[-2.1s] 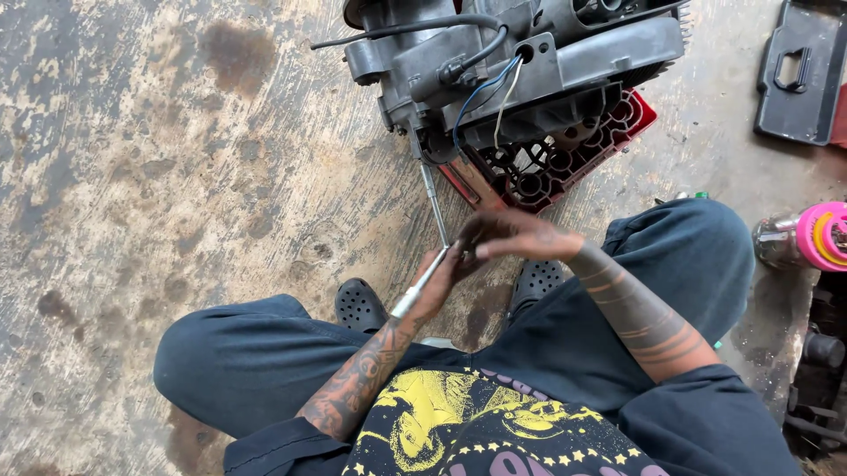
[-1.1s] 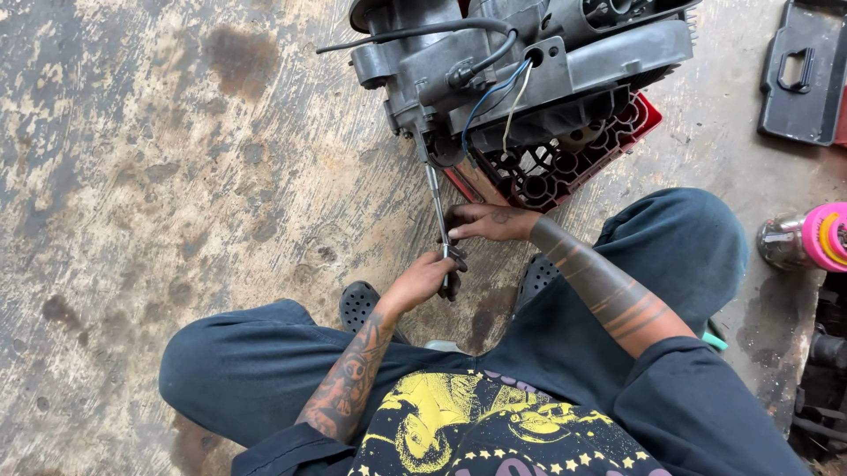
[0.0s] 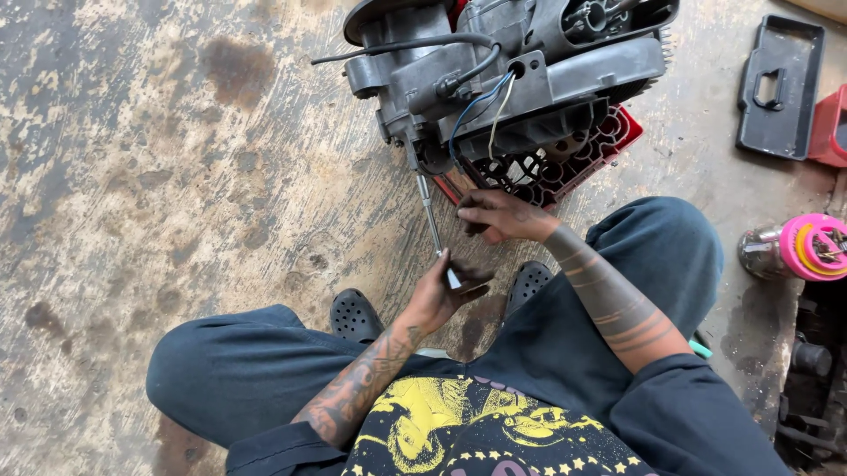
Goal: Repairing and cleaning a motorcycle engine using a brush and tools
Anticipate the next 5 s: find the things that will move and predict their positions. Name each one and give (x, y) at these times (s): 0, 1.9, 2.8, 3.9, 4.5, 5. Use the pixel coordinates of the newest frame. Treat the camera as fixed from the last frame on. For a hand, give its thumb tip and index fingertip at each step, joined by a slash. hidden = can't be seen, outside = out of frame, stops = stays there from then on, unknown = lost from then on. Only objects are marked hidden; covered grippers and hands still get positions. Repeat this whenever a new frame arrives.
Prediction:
Y-shaped metal socket wrench: (439, 251) (441, 258) (449, 251) (434, 254) (467, 270) (485, 263)
left hand: (446, 250)/(466, 269) (445, 274)/(436, 293) (453, 260)/(454, 276) (436, 255)/(441, 255) (485, 296)/(477, 300) (479, 286)/(474, 281)
right hand: (466, 213)/(455, 214) (456, 245)/(451, 258) (468, 228)/(465, 223) (490, 211)/(484, 225) (455, 252)/(455, 254) (485, 254)/(476, 243)

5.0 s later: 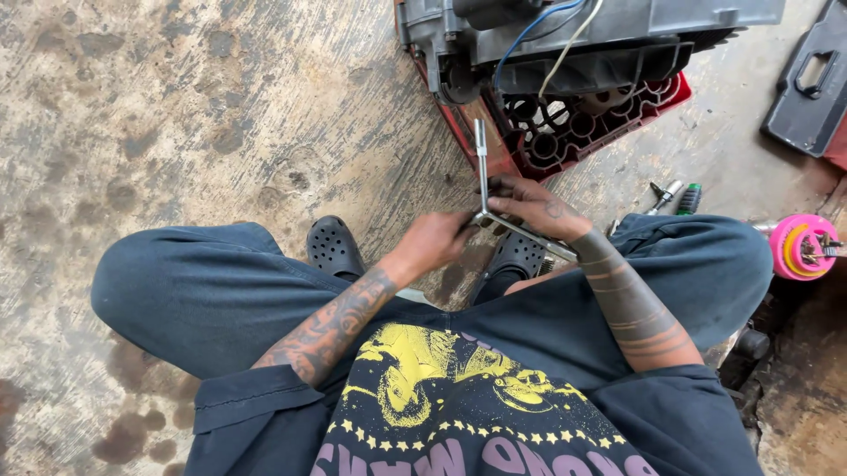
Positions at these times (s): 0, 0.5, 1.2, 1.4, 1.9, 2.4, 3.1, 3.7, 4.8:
Y-shaped metal socket wrench: (484, 212) (473, 200) (471, 184) (474, 183) (478, 187) (472, 192) (464, 202) (478, 210) (480, 173)
left hand: (474, 234)/(468, 229) (461, 217)/(457, 212) (458, 201)/(452, 195) (460, 200)/(457, 190) (478, 200)/(476, 190) (481, 199)/(489, 188) (480, 212)/(477, 230) (487, 219)/(478, 238) (477, 205)/(469, 183)
right hand: (489, 201)/(479, 189) (477, 208)/(469, 192) (474, 192)/(466, 180) (482, 192)/(476, 174) (500, 210)/(492, 201) (498, 196)/(483, 182) (479, 195)/(480, 176) (487, 168)/(470, 160) (470, 135)/(471, 126)

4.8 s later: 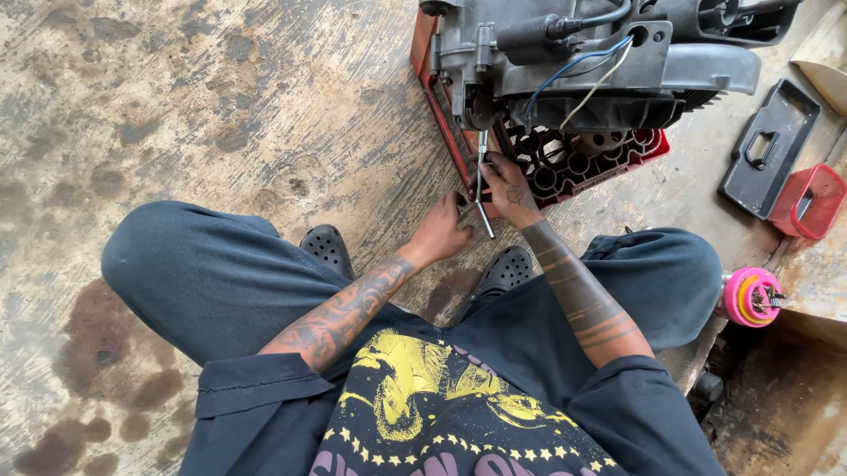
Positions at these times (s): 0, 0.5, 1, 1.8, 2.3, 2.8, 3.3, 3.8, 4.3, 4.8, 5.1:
Y-shaped metal socket wrench: (478, 200) (473, 204) (469, 209) (472, 206) (475, 205) (476, 211) (470, 208) (473, 218) (475, 226) (473, 217) (480, 229)
left hand: (472, 229)/(465, 207) (479, 212)/(480, 216) (469, 211)/(485, 212) (479, 237)/(459, 216) (481, 213)/(481, 209) (482, 211)/(485, 222) (476, 217)/(470, 217) (463, 227)/(463, 223) (469, 235)/(464, 236) (473, 200)/(466, 208) (455, 144)/(458, 146)
right hand: (474, 163)/(474, 155) (473, 167)/(474, 158) (473, 225)/(476, 194) (478, 251)/(476, 221) (477, 227)/(475, 202) (497, 209)/(495, 187) (480, 219)/(478, 201) (477, 235)/(482, 212) (486, 240)/(489, 208) (489, 239)/(490, 207) (494, 248)/(492, 217)

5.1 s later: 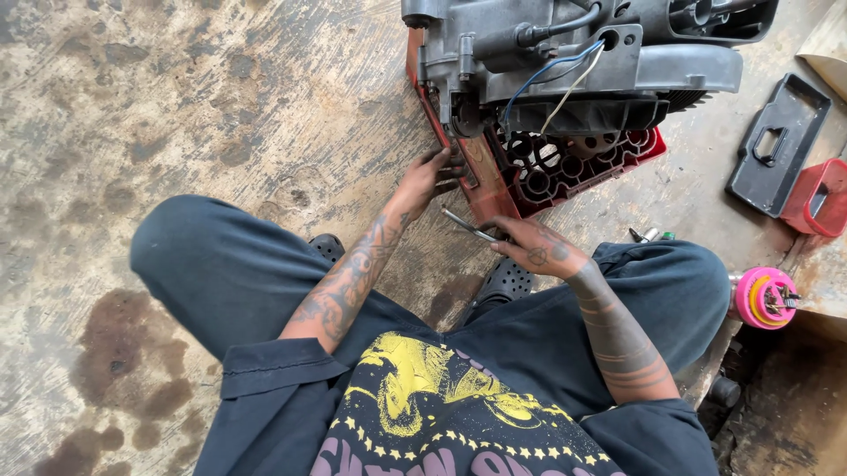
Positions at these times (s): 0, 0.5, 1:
left hand: (451, 151)/(455, 153) (472, 143)/(469, 133) (468, 147)/(475, 142)

